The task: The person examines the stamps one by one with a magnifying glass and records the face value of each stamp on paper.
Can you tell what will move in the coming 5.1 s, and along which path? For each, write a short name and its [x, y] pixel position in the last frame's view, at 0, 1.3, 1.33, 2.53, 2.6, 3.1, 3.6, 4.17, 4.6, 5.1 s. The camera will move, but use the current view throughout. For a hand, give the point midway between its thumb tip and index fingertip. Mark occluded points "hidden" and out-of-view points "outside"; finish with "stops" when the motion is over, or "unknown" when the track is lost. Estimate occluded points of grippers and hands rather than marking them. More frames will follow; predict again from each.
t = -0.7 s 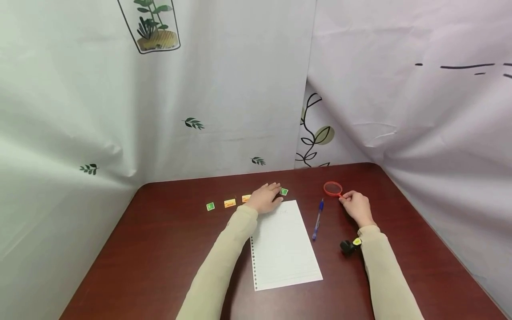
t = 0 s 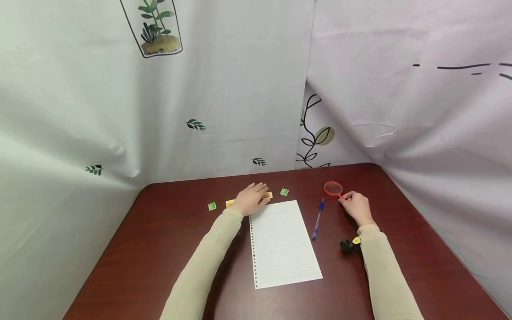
blue ballpoint pen: [318, 219] [318, 219] [318, 219] [302, 218] [301, 218] [298, 219] [295, 207] [309, 190] [325, 190] [320, 195]
left hand: [265, 195] [251, 224] stops
right hand: [341, 201] [332, 197] [331, 197] [310, 214] [310, 214] [307, 219] [306, 215] [307, 203] [313, 198] [306, 200]

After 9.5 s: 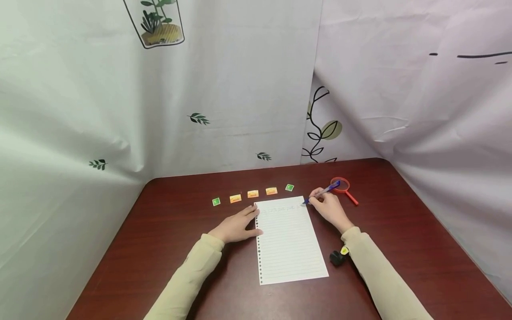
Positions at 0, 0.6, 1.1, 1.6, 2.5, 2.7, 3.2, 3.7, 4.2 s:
blue ballpoint pen: [322, 193] [324, 192] [324, 192] [322, 193] [324, 191] [325, 191] [327, 199] [329, 208] [327, 216]
right hand: [308, 200] [311, 199] [310, 200] [309, 201] [310, 197] [310, 195] [315, 201] [322, 206] [321, 214]

